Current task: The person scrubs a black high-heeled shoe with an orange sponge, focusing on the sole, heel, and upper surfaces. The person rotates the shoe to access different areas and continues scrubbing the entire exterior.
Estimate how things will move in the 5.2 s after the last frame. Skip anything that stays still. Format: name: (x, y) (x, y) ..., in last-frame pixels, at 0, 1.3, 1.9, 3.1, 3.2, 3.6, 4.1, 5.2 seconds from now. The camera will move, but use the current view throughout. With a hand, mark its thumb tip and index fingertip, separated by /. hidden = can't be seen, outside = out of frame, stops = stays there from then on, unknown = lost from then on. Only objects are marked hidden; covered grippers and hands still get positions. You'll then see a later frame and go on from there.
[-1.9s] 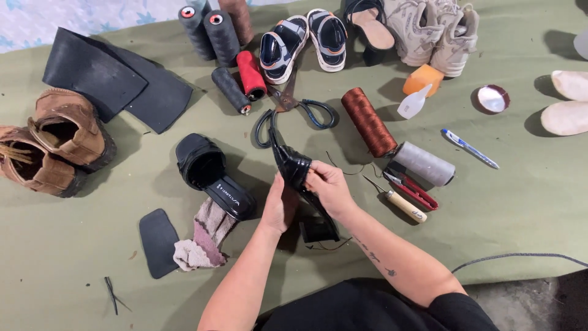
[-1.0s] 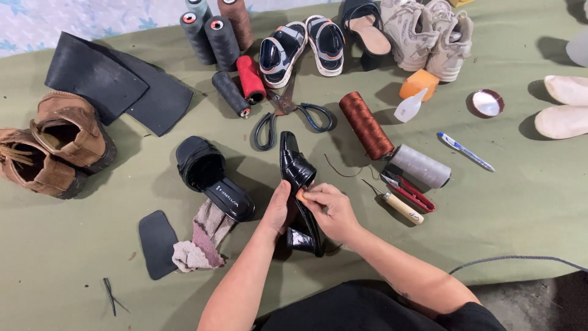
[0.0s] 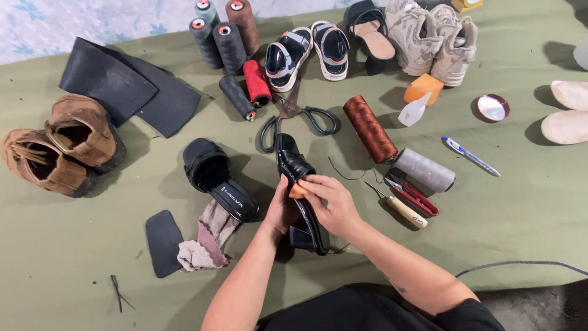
black high-heeled sandal: (300, 191) (297, 192) (302, 196) (300, 201) (299, 201) (301, 200) (309, 201) (308, 199)
small orange sponge: (298, 191) (297, 195) (297, 209) (298, 188) (299, 193) (299, 185) (305, 192) (309, 191)
left hand: (285, 173)/(302, 174) (280, 170)/(304, 172) (285, 173)/(310, 175) (286, 177)/(305, 186) (283, 175)/(303, 187) (289, 180)/(311, 181) (298, 177)/(309, 196) (299, 175)/(314, 195)
right hand: (305, 192)/(300, 186) (300, 207)/(300, 194) (300, 213)/(296, 204) (306, 186)/(300, 186) (303, 197)/(299, 195) (312, 185)/(303, 181) (314, 188)/(307, 182) (311, 199)/(309, 192)

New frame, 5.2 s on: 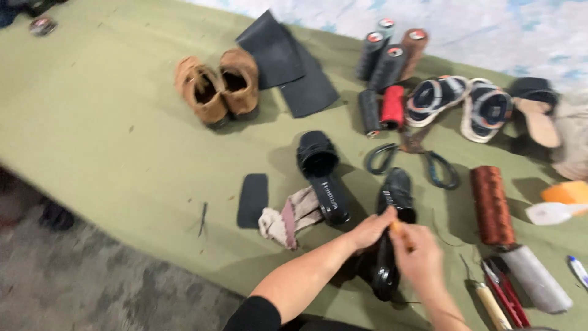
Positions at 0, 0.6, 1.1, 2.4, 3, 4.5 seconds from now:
small orange sponge: (396, 226) (388, 231) (386, 228) (386, 245) (384, 264) (385, 228)
left hand: (394, 207)/(396, 232) (388, 206)/(394, 226) (385, 203)/(396, 226) (380, 202)/(409, 233) (380, 202)/(408, 232) (381, 201)/(394, 223)
right hand: (396, 235)/(395, 227) (385, 240)/(391, 228) (391, 237)/(388, 228) (392, 255)/(386, 247) (396, 277)/(389, 269) (393, 235)/(385, 228)

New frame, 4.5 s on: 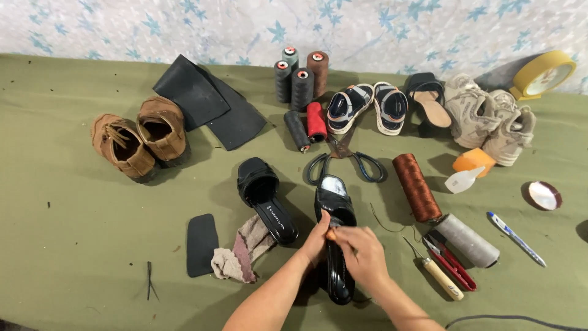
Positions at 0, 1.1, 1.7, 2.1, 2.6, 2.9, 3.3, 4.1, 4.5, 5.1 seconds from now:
black high-heeled sandal: (336, 239) (336, 242) (333, 242) (336, 244) (334, 243) (332, 242) (336, 241) (333, 242) (323, 231) (325, 231)
small orange sponge: (332, 234) (339, 235) (339, 243) (345, 226) (333, 273) (330, 207) (341, 201) (361, 189) (356, 218) (347, 226)
left hand: (324, 210)/(341, 226) (329, 215)/(343, 233) (333, 216)/(348, 229) (347, 225)/(344, 222) (348, 228)/(344, 227) (341, 226)/(338, 222) (352, 228)/(348, 224) (344, 230)/(342, 225) (336, 212)/(337, 213) (326, 208)/(326, 209)
right hand: (340, 238)/(331, 234) (339, 238)/(337, 233) (345, 248)/(340, 245) (348, 231)/(348, 229) (335, 279)/(335, 281) (326, 210)/(330, 198) (334, 182)/(331, 171) (349, 188)/(345, 183) (346, 212)/(344, 209) (341, 226)/(342, 213)

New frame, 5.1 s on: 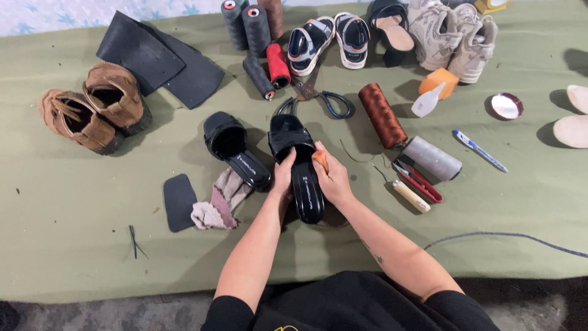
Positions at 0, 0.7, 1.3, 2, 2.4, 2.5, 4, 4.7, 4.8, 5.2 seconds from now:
small orange sponge: (321, 160) (324, 205) (324, 208) (324, 173) (320, 177) (320, 180) (330, 158) (328, 190) (325, 176) (325, 201)
left hand: (298, 146)/(300, 148) (300, 147)/(299, 150) (301, 149)/(301, 146) (299, 152)/(299, 148) (304, 153)/(300, 150) (303, 154)/(299, 151) (295, 191)/(279, 171) (323, 218)/(295, 184) (325, 215)/(296, 183) (328, 220)/(295, 183)
right hand: (315, 161)/(314, 149) (321, 210)/(318, 210) (316, 212)/(317, 194) (323, 166)/(329, 163) (315, 180)/(320, 172) (315, 183)/(318, 177) (334, 159)/(334, 153) (327, 195)/(328, 196) (324, 178)/(330, 181) (334, 203)/(332, 204)

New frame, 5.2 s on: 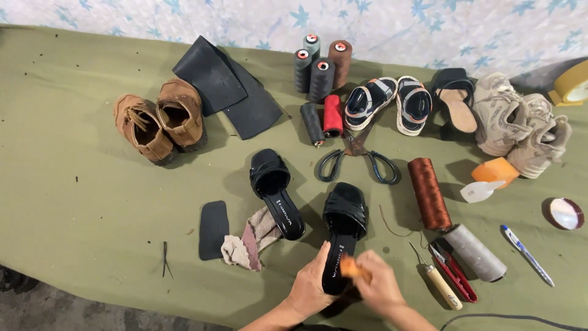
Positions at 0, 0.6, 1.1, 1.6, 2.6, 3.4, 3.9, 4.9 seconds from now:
small orange sponge: (352, 268) (344, 284) (342, 262) (327, 235) (344, 231) (342, 255) (342, 243) (329, 282)
left hand: (351, 292)/(325, 244) (343, 288)/(325, 244) (338, 287)/(322, 242) (341, 288)/(316, 241) (345, 290)/(316, 239) (339, 290)/(324, 244) (339, 291)/(321, 246) (331, 305)/(322, 262)
right hand: (360, 274)/(358, 275) (355, 287)/(340, 284) (360, 264)/(337, 264) (341, 236)/(327, 230) (358, 232)/(344, 223) (357, 261)/(342, 250) (352, 247)/(343, 241) (348, 282)/(328, 288)

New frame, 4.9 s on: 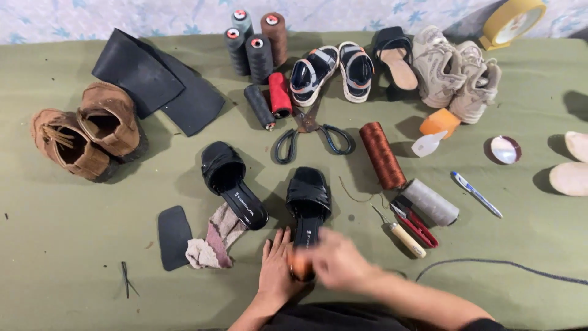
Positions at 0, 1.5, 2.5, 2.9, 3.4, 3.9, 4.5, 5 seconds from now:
black high-heeled sandal: (307, 221) (306, 204) (317, 207) (318, 209) (311, 215) (313, 185) stops
small orange sponge: (300, 263) (313, 250) (316, 208) (319, 235) (323, 229) (322, 211) (314, 200) (319, 245)
left hand: (310, 282)/(295, 243) (295, 250)/(298, 241) (306, 242)/(305, 247) (311, 242)/(311, 241) (325, 282)/(311, 241) (322, 245)/(311, 218) (318, 242)/(312, 214) (312, 237)/(309, 217)
right hand: (319, 258)/(300, 268) (331, 250)/(311, 247) (328, 208)/(315, 203) (324, 240)/(314, 237) (334, 232)/(324, 224) (324, 219)/(322, 218) (317, 203)/(317, 196) (324, 250)/(323, 249)

